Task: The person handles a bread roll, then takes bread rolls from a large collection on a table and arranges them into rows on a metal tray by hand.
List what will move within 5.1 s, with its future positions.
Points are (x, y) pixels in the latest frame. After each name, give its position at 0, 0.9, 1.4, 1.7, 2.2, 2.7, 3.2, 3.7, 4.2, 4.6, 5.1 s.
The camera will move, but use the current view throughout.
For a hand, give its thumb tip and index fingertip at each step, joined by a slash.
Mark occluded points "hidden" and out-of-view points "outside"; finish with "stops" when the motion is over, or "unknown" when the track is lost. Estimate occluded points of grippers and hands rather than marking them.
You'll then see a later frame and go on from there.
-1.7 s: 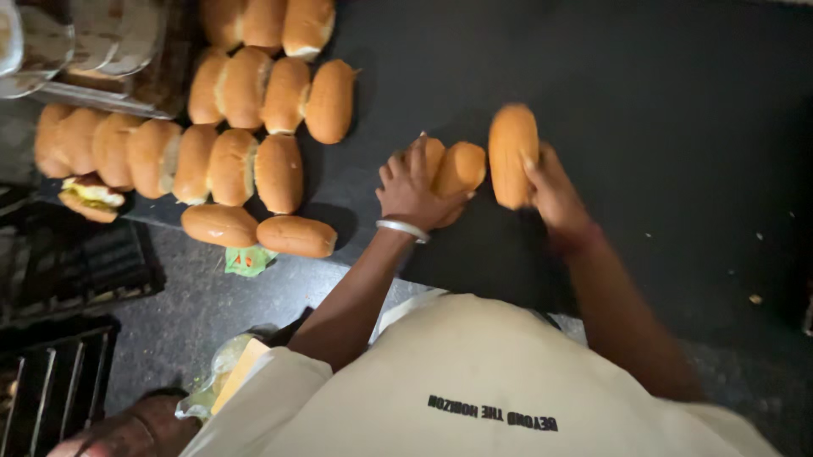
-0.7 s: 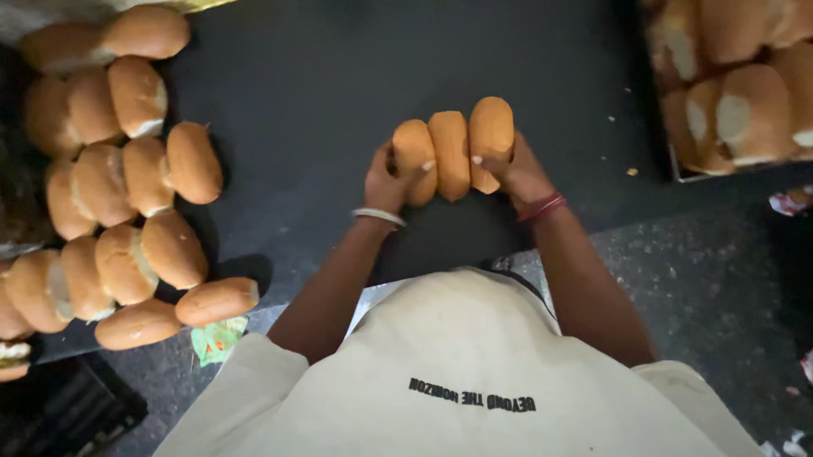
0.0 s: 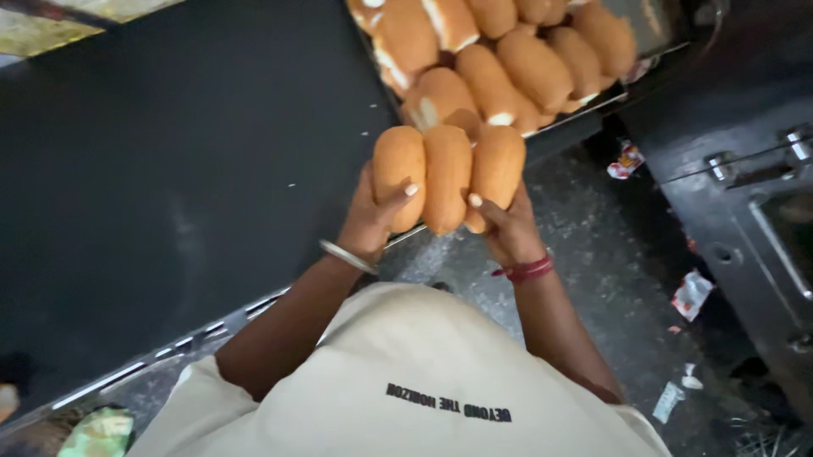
short bread roll: (399, 173) (660, 54) (609, 70) (577, 94) (573, 102) (605, 82) (596, 83) (600, 86) (595, 69) (594, 85) (594, 85)
slim bread roll: (446, 178) (783, 15) (730, 4) (780, 4) (780, 4) (780, 4) (780, 4) (780, 4) (711, 31) (667, 51) (642, 81)
plump bread roll: (495, 173) (803, 29) outside (713, 9) (711, 18) (716, 1) outside outside outside (710, 14) (723, 17)
left hand: (410, 188)/(391, 153) (678, 69)/(654, 17) (656, 99)/(618, 41) (623, 120)/(587, 71) (602, 130)/(577, 90) (649, 110)/(622, 59) (632, 121)/(618, 73) (626, 130)/(617, 85) (675, 100)/(689, 34) (663, 106)/(666, 66) (668, 97)/(668, 53)
right hand: (471, 199)/(489, 157) (749, 69)/(764, 23) (682, 46)/outside (680, 55)/(681, 12) (673, 53)/outside (691, 37)/outside (694, 57)/outside (700, 55)/outside (703, 17)/outside (685, 45)/outside (720, 7)/outside

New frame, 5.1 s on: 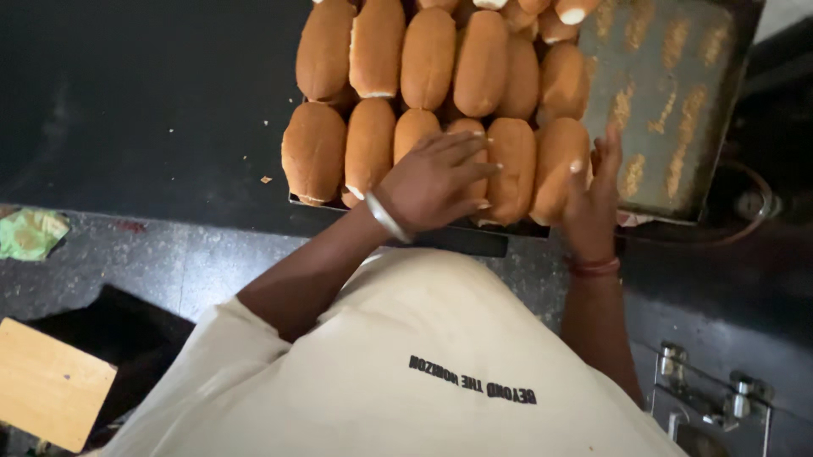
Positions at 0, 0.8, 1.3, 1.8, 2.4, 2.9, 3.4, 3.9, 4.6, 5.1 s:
plump bread roll: (559, 168) (564, 229) stops
bread roll with one white side: hidden outside outside outside outside outside outside outside (29, 214) (29, 217)
long bread roll: hidden outside outside outside outside outside outside (41, 172) (31, 218) (55, 218)
left hand: (477, 207)/(495, 166) (143, 231)/(121, 197) (38, 240)/outside outside outside outside outside outside outside outside
right hand: (576, 160)/(613, 126) (116, 231)/(116, 166) (39, 189)/(40, 130) outside outside outside outside (18, 180)/(59, 149) outside outside/(25, 196)

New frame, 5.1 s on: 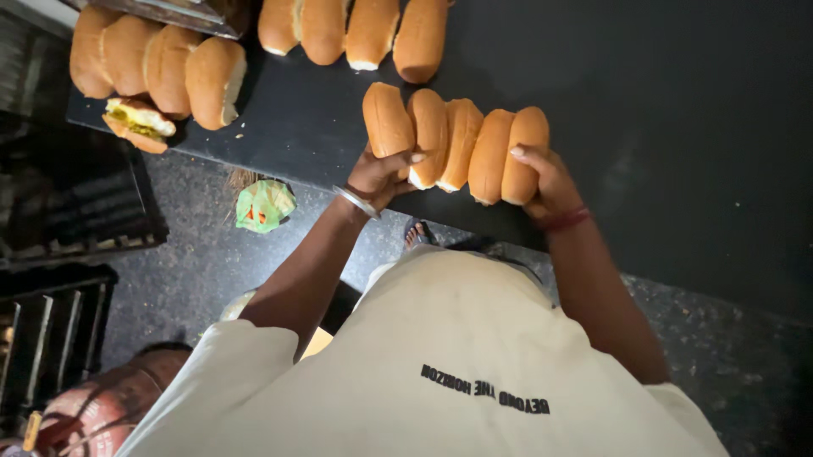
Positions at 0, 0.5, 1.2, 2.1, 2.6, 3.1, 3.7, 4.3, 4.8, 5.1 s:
bread roll with pale tip: (387, 122) (469, 111) (791, 145) outside outside outside outside outside outside outside
seamed bread roll: (427, 137) (501, 133) (726, 186) outside outside outside stops
bread roll with torn sides: (459, 143) (557, 146) outside outside outside stops
bread roll with one white side: (490, 155) (586, 172) outside outside outside outside outside outside outside outside
long bread roll: (525, 154) (624, 183) outside outside outside outside hidden hidden hidden hidden
left hand: (416, 160)/(409, 129) (471, 154)/(479, 132) (692, 202)/(704, 180) outside outside outside outside outside outside outside
right hand: (518, 152)/(507, 133) (629, 179)/(610, 139) outside outside outside outside outside outside outside outside

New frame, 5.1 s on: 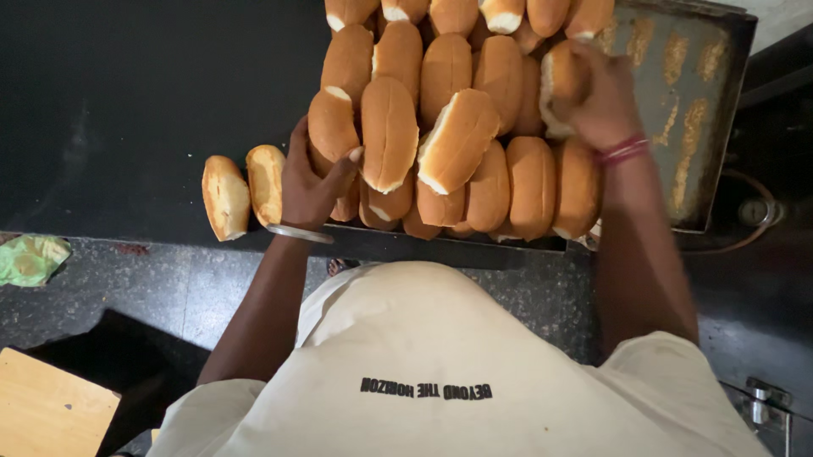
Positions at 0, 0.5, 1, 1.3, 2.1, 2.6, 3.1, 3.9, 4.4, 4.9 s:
bread roll with pale tip: (333, 127) (328, 123) (316, 126) (317, 130) (308, 124) (263, 183) (218, 182) stops
bread roll with torn sides: (459, 141) (459, 141) (459, 141) (459, 141) (459, 141) (459, 141) (459, 141) (389, 158) (392, 157) (395, 149)
long bread roll: hidden (609, 122) (616, 71) (563, 73) (542, 79) (454, 71) (445, 47) (413, 50) stops
bread roll with pale underside: (225, 197) (225, 197) (225, 197) (225, 197) (225, 197) (225, 197) (208, 192) (408, 63) (412, 39) (412, 39)
bread roll with golden underside: (266, 184) (266, 184) (266, 184) (266, 184) (266, 184) (266, 184) (266, 184) (266, 184) (262, 208) hidden
left hand: (358, 152)/(316, 110) (351, 149)/(309, 112) (343, 153)/(299, 119) (347, 158)/(301, 120) (342, 149)/(288, 110) (300, 172)/(286, 150) (233, 196)/(187, 171) (434, 57)/outside (255, 205)/(202, 158) (253, 165)/(259, 132)
right hand: (547, 108)/(578, 41) (617, 106)/(601, 120) (625, 86)/(624, 35) (555, 86)/(602, 38) (563, 94)/(598, 47) (445, 90)/(495, 17) (457, 57)/(479, 11) (422, 173)/(440, 132) (418, 169)/(442, 131) (414, 168)/(439, 132)

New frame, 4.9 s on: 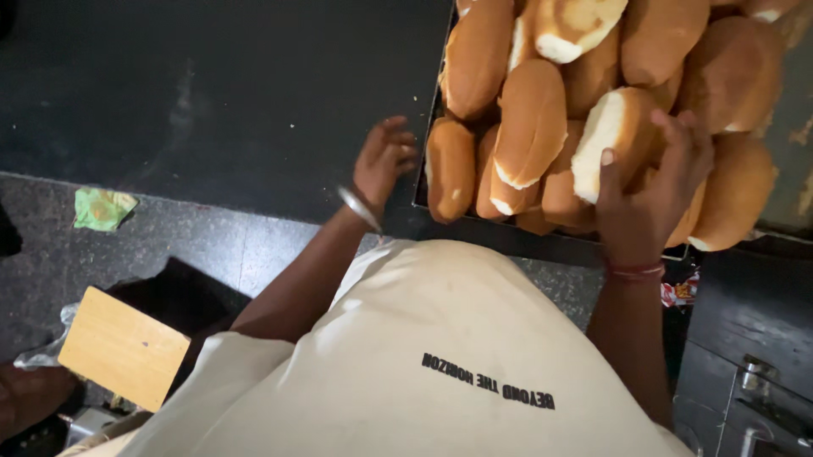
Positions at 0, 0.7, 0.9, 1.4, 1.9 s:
bread roll with torn sides: (615, 142) (638, 133) (648, 130) (604, 138) (604, 138)
left hand: (407, 147)/(408, 113) (471, 113)/(435, 58) (478, 103)/(442, 59) (392, 142)/(364, 112) (296, 181)/(253, 147)
right hand: (609, 162)/(657, 125) (617, 155)/(661, 121) (621, 150)/(666, 112) (567, 167)/(590, 141) (348, 195)/(340, 169)

